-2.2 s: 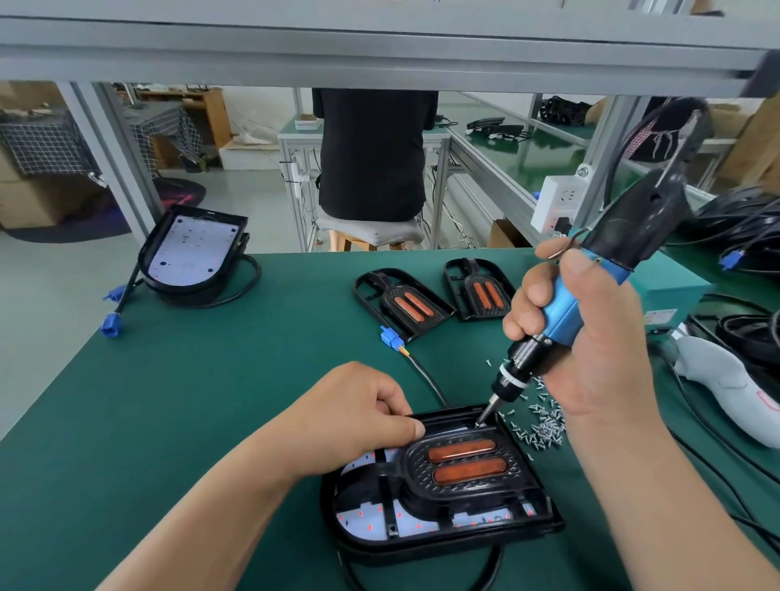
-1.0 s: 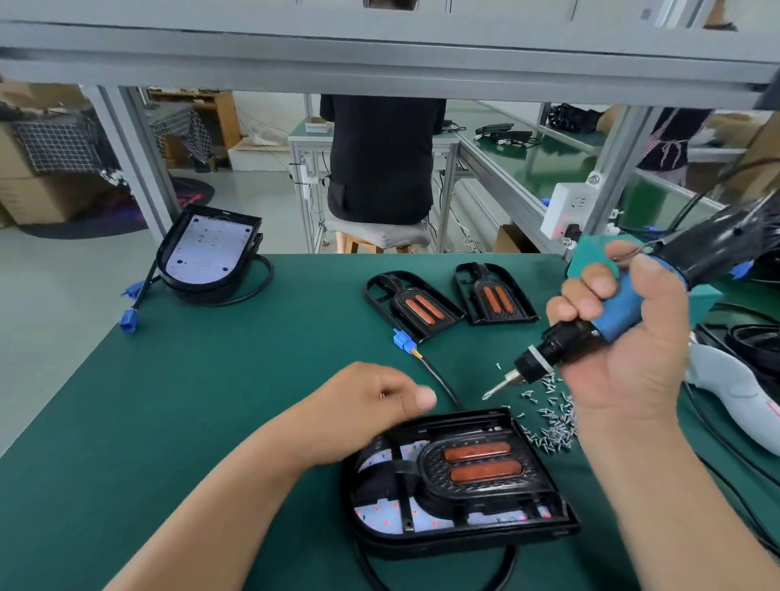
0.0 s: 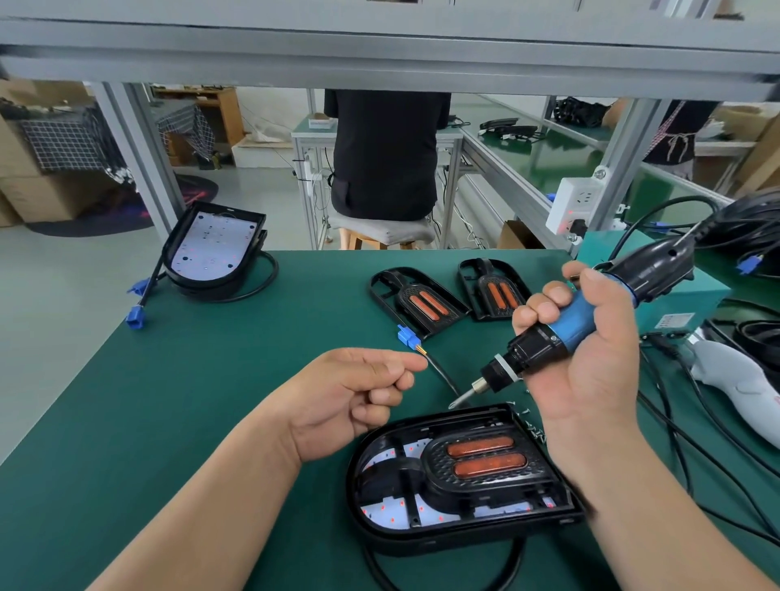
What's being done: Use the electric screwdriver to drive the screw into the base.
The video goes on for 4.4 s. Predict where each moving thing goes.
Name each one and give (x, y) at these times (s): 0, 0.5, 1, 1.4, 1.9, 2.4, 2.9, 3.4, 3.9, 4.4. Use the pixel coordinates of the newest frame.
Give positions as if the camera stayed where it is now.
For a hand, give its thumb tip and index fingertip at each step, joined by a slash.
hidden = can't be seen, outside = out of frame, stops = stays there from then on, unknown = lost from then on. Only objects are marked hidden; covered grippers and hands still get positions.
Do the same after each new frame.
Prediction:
blue and black electric screwdriver: (580, 319) (580, 318) (571, 306) (565, 299) (561, 293) (557, 301) (555, 305) (563, 303) stops
small silver screw: hidden hidden (413, 372) (425, 377) (427, 386) (422, 379) (421, 399) (427, 395) (425, 387) (421, 383)
left hand: (402, 378)/(423, 376) (407, 357)/(404, 371) (412, 385)/(424, 375) (419, 393)/(426, 385) (421, 397)/(423, 394) (417, 389)/(425, 384) (390, 408)/(382, 414) (425, 411)/(425, 403) (432, 397)/(421, 398) (420, 400)/(420, 382)
right hand: (573, 275)/(565, 274) (571, 275)/(564, 274) (572, 254)/(565, 265) (571, 247)/(561, 252) (558, 246)/(549, 257) (561, 258)/(549, 270) (554, 257)/(545, 260) (561, 257)/(551, 261) (564, 254)/(554, 257) (581, 254)/(561, 261)

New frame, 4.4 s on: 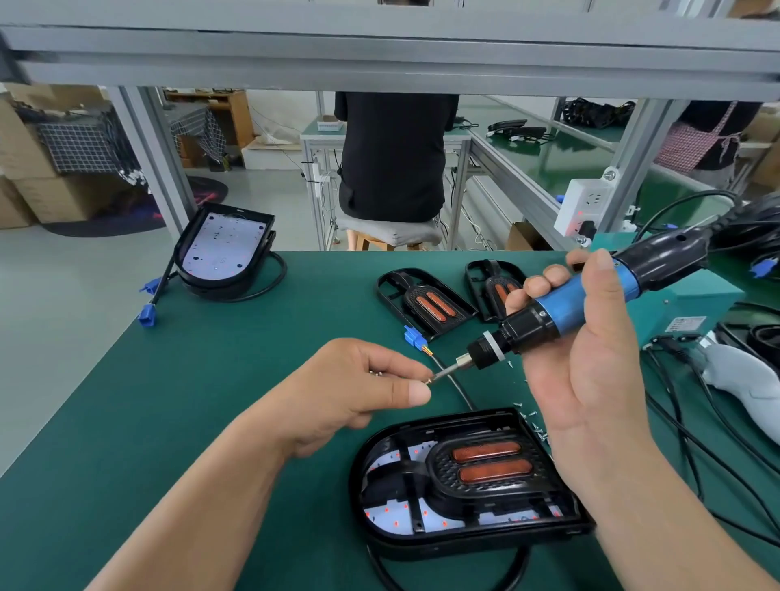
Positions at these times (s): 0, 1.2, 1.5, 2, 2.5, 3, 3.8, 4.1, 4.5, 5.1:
blue and black electric screwdriver: (575, 302) (512, 312) (505, 318) (495, 318) (508, 323) (547, 315) (551, 318) (567, 313) (566, 315) (574, 311)
black lamp assembly with orange strips and cable: (468, 481) (457, 495) (456, 496) (459, 494) (459, 493) (457, 482) stops
handful of small silver screws: hidden hidden hidden hidden hidden (359, 374) (366, 378) (369, 380) (373, 383) hidden
small silver screw: (428, 383) (394, 451) (393, 455) (391, 459) (393, 458) hidden hidden hidden hidden hidden
small silver screw: hidden hidden hidden hidden hidden hidden (399, 367) (402, 371) (407, 376) (414, 383)
left hand: (426, 399)/(426, 382) (391, 443)/(378, 446) (392, 442)/(378, 445) (391, 441)/(377, 445) (391, 442)/(376, 446) (367, 368)/(387, 363) (395, 378)/(413, 373) (398, 379)/(410, 375) (392, 375)/(395, 376) (402, 395)/(423, 388)
right hand: (588, 255)/(568, 262) (479, 299)/(480, 278) (470, 310)/(468, 287) (455, 321)/(458, 298) (471, 322)/(464, 283) (529, 275)/(529, 261) (542, 278)/(544, 266) (564, 273)/(562, 264) (562, 275)/(561, 264) (571, 272)/(570, 262)

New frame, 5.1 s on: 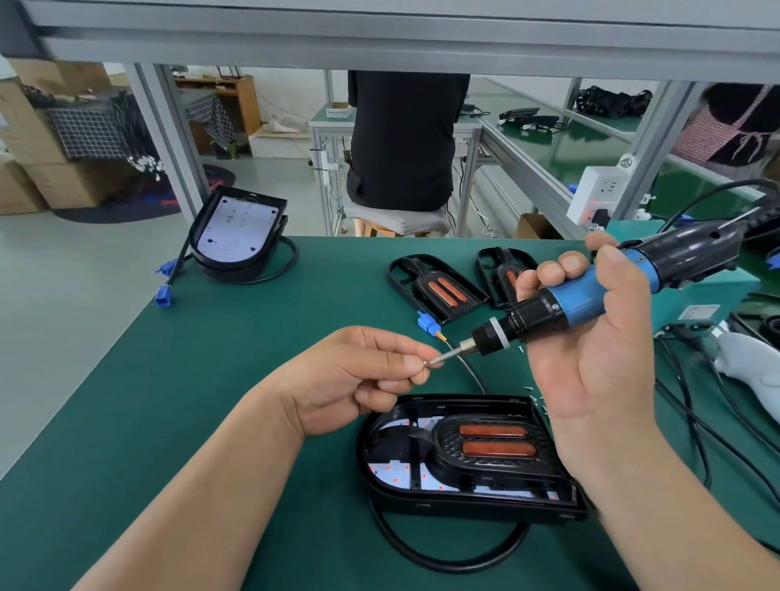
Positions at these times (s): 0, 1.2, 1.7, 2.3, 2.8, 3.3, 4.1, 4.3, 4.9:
blue and black electric screwdriver: (590, 294) (578, 288) (579, 293) (551, 302) (529, 316) (519, 327) (547, 318) (560, 305) (584, 300)
small silver screw: (428, 363) (427, 360) (424, 363) (423, 463) (414, 487) (412, 492) (410, 485) stops
left hand: (416, 374)/(437, 368) (420, 369)/(435, 358) (412, 360)/(434, 361) (398, 412)/(395, 413) (401, 410)/(401, 414) (410, 413)/(391, 418) (411, 394)/(392, 412) (375, 370)/(403, 370) (401, 340)/(425, 347)
right hand: (589, 255)/(588, 245) (591, 243)/(575, 247) (596, 246)/(575, 255) (526, 274)/(510, 262) (498, 307)/(470, 283) (488, 324)/(455, 297) (537, 289)/(493, 262) (546, 263)/(532, 253) (585, 253)/(576, 248)

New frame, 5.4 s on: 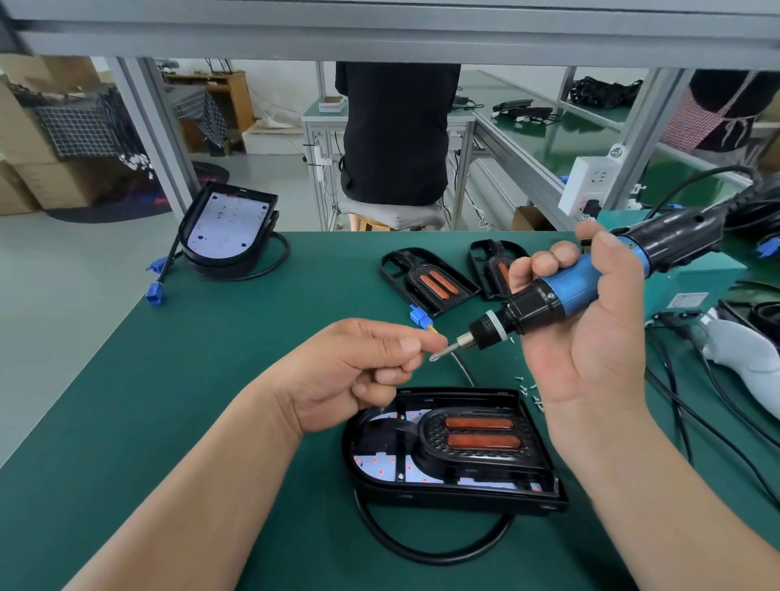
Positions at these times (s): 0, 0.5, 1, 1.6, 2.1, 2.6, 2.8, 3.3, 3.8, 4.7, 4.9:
blue and black electric screwdriver: (581, 284) (584, 283) (574, 284) (572, 278) (585, 283) (619, 291) (651, 300) hidden hidden (650, 310) (651, 308)
black lamp assembly with orange strips and cable: (452, 448) (452, 448) (452, 448) (452, 448) (452, 448) (453, 446) (450, 441) hidden hidden (438, 401) (437, 402)
small silver screw: hidden (428, 352) (427, 356) (427, 355) (432, 353) (462, 375) (490, 391) hidden hidden (506, 442) (507, 444)
left hand: (416, 357)/(439, 354) (420, 361)/(438, 357) (418, 368)/(439, 355) (421, 365)/(437, 347) (406, 346)/(417, 353) (422, 403)/(405, 407) (413, 395)/(401, 399) unknown
right hand: (585, 238)/(576, 233) (587, 237)/(578, 233) (575, 240)/(572, 237) (571, 234)/(564, 239) (595, 234)/(578, 246) (628, 238)/(609, 250) (664, 244)/(645, 254) unknown

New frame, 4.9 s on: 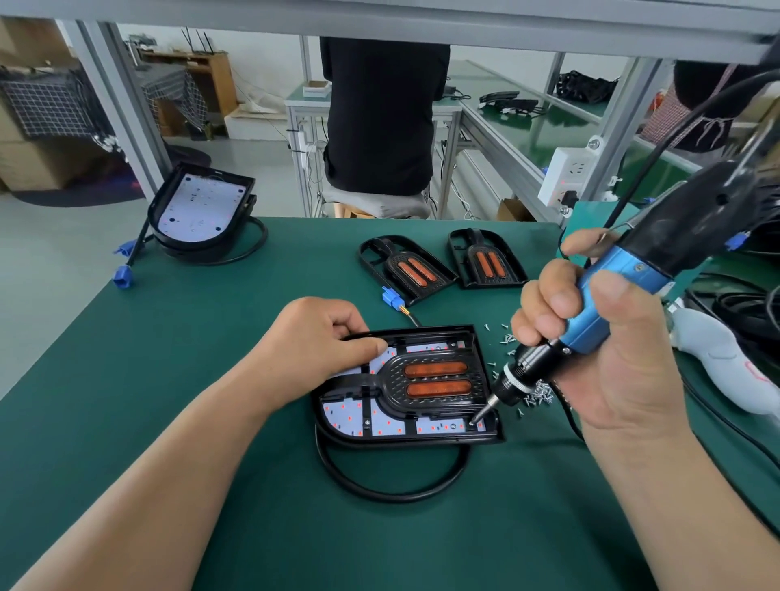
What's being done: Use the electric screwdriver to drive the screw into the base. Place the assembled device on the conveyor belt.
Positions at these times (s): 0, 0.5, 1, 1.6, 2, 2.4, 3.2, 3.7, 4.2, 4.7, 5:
blue and black electric screwdriver: (609, 290) (663, 284) (670, 293) (618, 320) (614, 322) (615, 326) (616, 332) stops
black lamp assembly with orange strips and cable: (408, 386) (406, 386) (402, 382) (400, 380) (401, 379) (402, 378) (390, 378) (392, 390) (397, 389) (457, 343) (555, 276)
left hand: (381, 344)/(357, 351) (380, 342)/(359, 349) (378, 346)/(362, 347) (376, 345)/(361, 345) (375, 345)/(369, 341) (378, 340)/(360, 343) (360, 332)/(344, 337) (367, 342)/(350, 346) (377, 336)/(366, 330) (347, 278)/(349, 328) (345, 284)/(349, 324)
right hand: (565, 280)/(560, 252) (703, 226)/(639, 242) (658, 257)/(640, 268) (585, 321)/(616, 319) (582, 327)/(624, 330) (515, 316)/(513, 308) (440, 362)/(458, 357) (461, 352)/(464, 357) (460, 323)/(433, 325) (513, 310)/(492, 282) (621, 266)/(613, 238)

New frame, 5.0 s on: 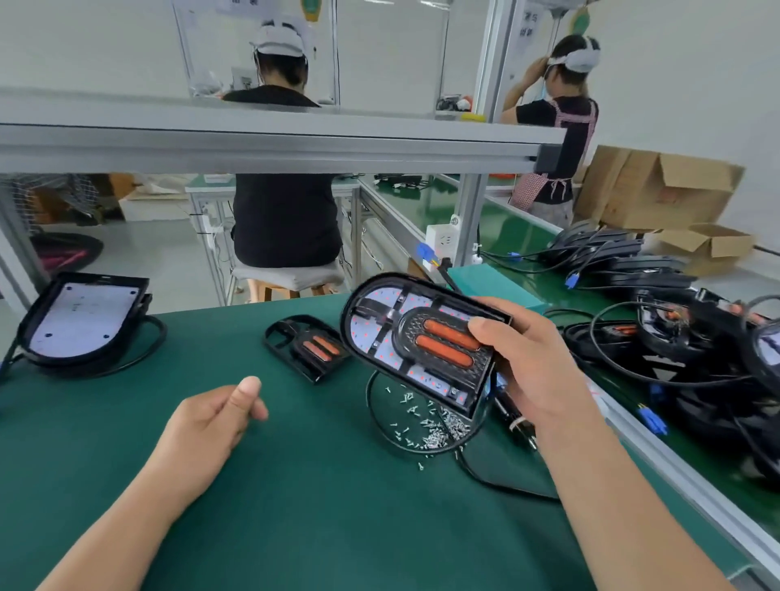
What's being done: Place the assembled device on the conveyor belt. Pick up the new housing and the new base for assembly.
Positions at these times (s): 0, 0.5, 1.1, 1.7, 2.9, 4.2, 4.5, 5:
black lamp assembly with orange strips and cable: (424, 342) (610, 309) outside outside hidden hidden hidden hidden
black housing with white LED board and cable: (83, 320) (83, 320) (83, 320) (83, 320) (83, 320) (63, 317) (70, 313) (119, 276)
left hand: (243, 379)/(255, 414) (238, 382)/(246, 414) (233, 388)/(237, 420) (248, 384)/(246, 424) (233, 362)/(242, 404) (147, 371)/(173, 395) (148, 369)/(173, 395) (144, 369)/(181, 386)
right hand: (470, 328)/(460, 307) (665, 308)/(660, 289) outside outside (370, 358)/(364, 354) (121, 322)/(131, 320) (134, 322)/(135, 317) (176, 316)/(176, 312)

